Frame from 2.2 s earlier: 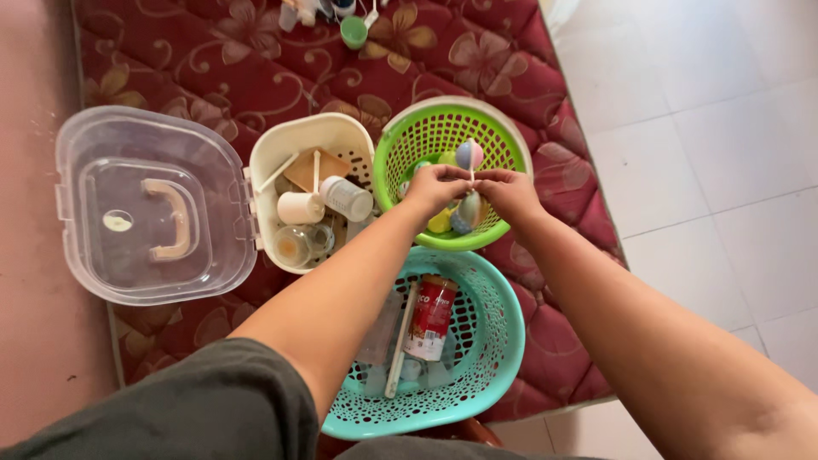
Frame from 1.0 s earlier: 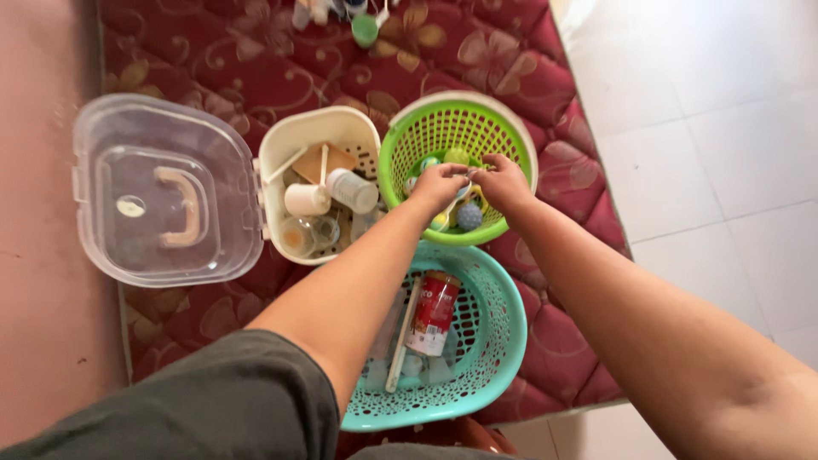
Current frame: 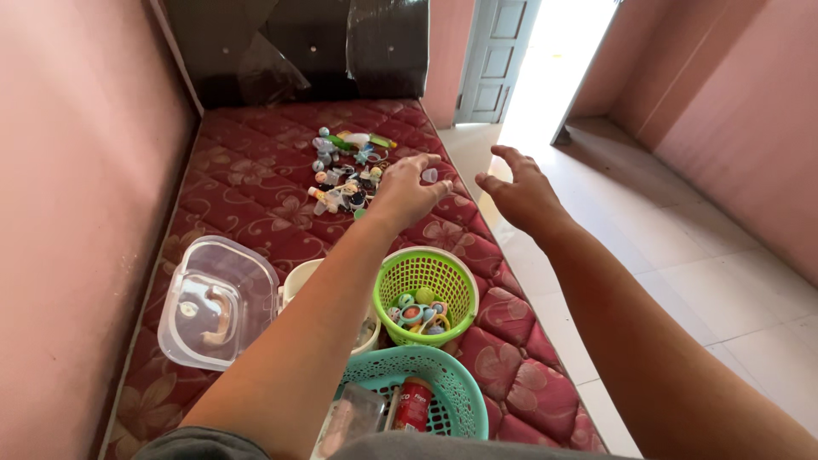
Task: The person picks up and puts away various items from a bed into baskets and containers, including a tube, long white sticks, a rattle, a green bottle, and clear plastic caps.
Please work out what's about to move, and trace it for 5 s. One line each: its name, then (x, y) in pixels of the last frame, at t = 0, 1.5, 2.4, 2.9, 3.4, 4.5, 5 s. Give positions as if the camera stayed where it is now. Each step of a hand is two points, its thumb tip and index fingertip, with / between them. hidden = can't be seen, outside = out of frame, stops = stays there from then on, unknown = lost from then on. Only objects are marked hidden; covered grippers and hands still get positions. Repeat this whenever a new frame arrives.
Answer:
left hand: (449, 186)/(437, 156) outside outside outside outside outside outside
right hand: (479, 178)/(495, 150) outside outside outside outside outside outside

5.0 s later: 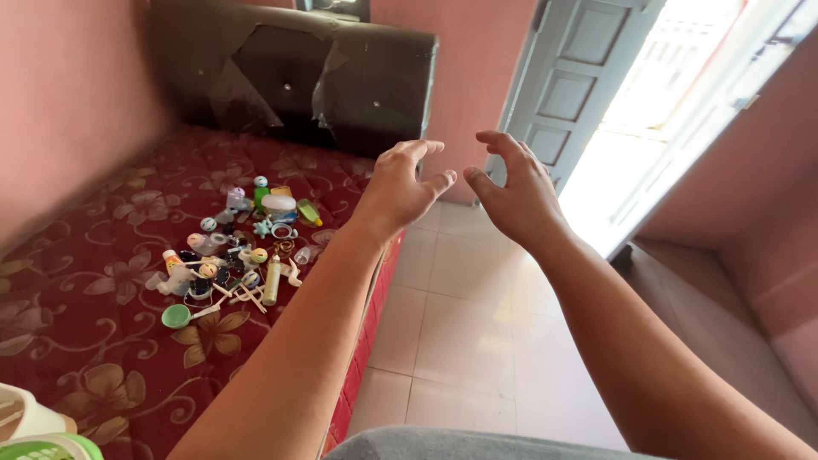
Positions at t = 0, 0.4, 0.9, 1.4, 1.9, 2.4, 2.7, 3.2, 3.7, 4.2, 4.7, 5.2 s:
green baby oil bottle with yellow cap: (309, 212) (309, 212) (309, 212) (309, 212) (309, 212) (309, 212) (309, 212) (309, 212) (306, 225) (306, 223) (274, 162) (241, 78)
left hand: (449, 177)/(436, 146) (403, 108)/(393, 90) (367, 60)/(358, 49) (319, 53)/(306, 46) (280, 57)/(264, 52) (261, 72)/(245, 69) (263, 103)/(250, 102) (290, 180)/(281, 176) (311, 229)/(300, 230) (311, 226)/(302, 229) (283, 175)/(269, 173) (244, 102)/(224, 92)
right hand: (468, 173)/(483, 137) (419, 105)/(427, 80) (382, 52)/(386, 32) (336, 46)/(333, 31) (292, 52)/(284, 38) (275, 75)/(266, 64) (278, 105)/(270, 98) (298, 172)/(290, 167) (310, 220)/(303, 214) (309, 221)/(303, 215) (282, 167)/(272, 153) (250, 92)/(236, 72)

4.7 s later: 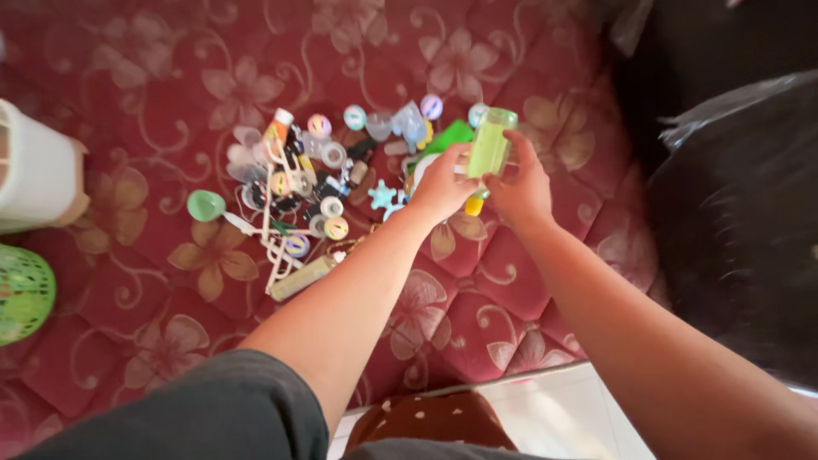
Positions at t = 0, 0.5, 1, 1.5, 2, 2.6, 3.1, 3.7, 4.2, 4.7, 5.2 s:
green baby oil bottle with yellow cap: (487, 153) outside hidden hidden hidden hidden hidden hidden hidden hidden hidden
left hand: (479, 184)/(471, 148) (452, 43)/outside unknown
right hand: (486, 179)/(509, 132) (486, 37)/outside unknown

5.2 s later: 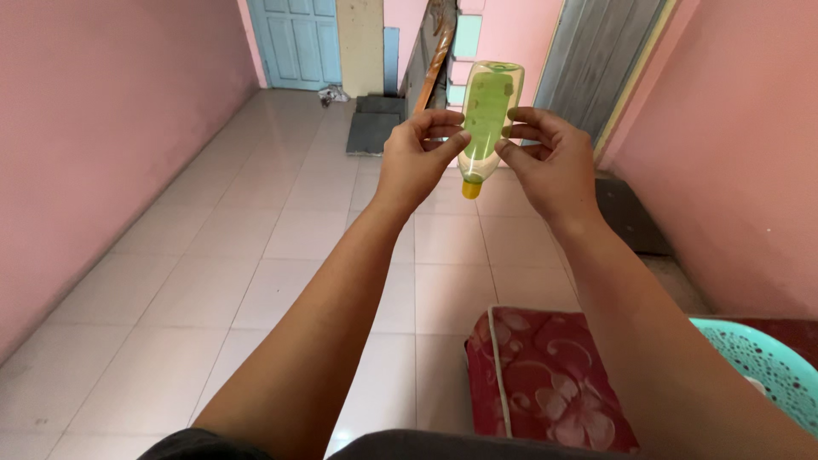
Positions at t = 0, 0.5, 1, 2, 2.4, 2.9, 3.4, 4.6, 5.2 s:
green baby oil bottle with yellow cap: (486, 124) (486, 76) (520, 52) (591, 18) (657, 8) (759, 18) outside outside (797, 126)
left hand: (466, 136)/(458, 119) (471, 81)/(465, 71) (507, 53)/(503, 46) (573, 18)/(577, 13) (638, 9)/(645, 5) (738, 16)/(749, 14) outside outside (815, 103)/outside
right hand: (500, 146)/(512, 114) (497, 83)/(506, 60) (528, 54)/(535, 36) (584, 17)/(595, 7) (640, 7)/outside (741, 21)/(761, 13) outside (808, 67)/(810, 79) (782, 101)/(792, 114)

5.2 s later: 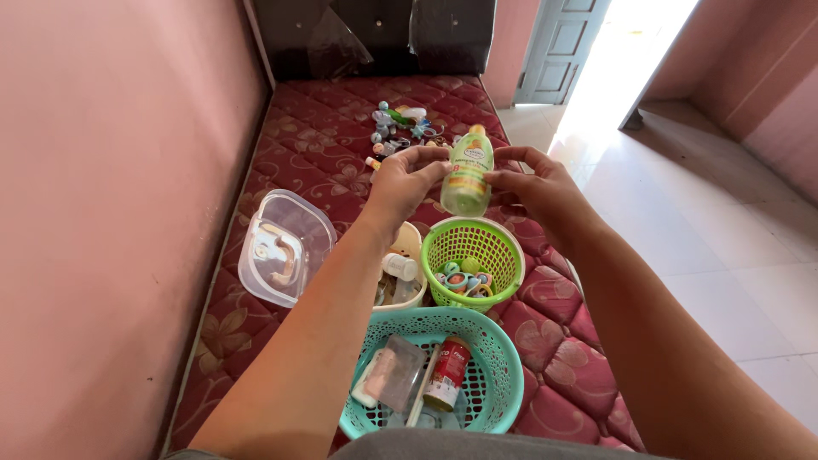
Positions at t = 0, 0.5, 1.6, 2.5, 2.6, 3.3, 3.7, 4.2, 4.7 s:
green baby oil bottle with yellow cap: (468, 174) (479, 162) (403, 284) (400, 403) (400, 403) (409, 417) stops
left hand: (447, 165)/(450, 156) (459, 177)/(459, 152) (388, 300)/(386, 280) (391, 404)/(389, 395) (391, 406)/(389, 395) (387, 378)/(386, 366) (403, 306)/(400, 289) (461, 194)/(453, 160) (517, 141)/(497, 93)
right hand: (491, 177)/(492, 161) (495, 191)/(493, 165) (412, 306)/(412, 287) (404, 413)/(409, 399) (404, 416)/(410, 397) (409, 376)/(413, 350) (425, 306)/(431, 276) (501, 197)/(516, 168) (562, 145)/(580, 110)

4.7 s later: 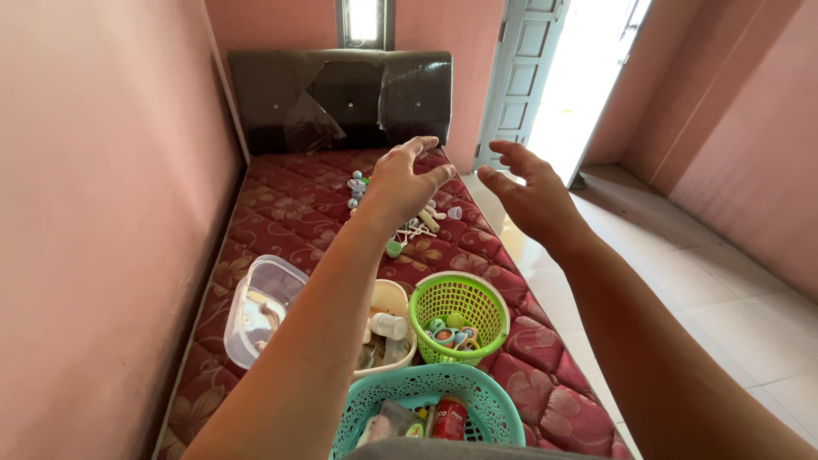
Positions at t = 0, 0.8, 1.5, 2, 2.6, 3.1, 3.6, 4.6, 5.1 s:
left hand: (449, 172)/(432, 140) (546, 171)/(536, 142) outside outside outside outside outside (720, 28)/(701, 19) (630, 15)/(615, 8)
right hand: (482, 172)/(494, 148) (574, 179)/(588, 160) outside outside outside outside outside (731, 30)/(723, 25) (641, 10)/(634, 7)

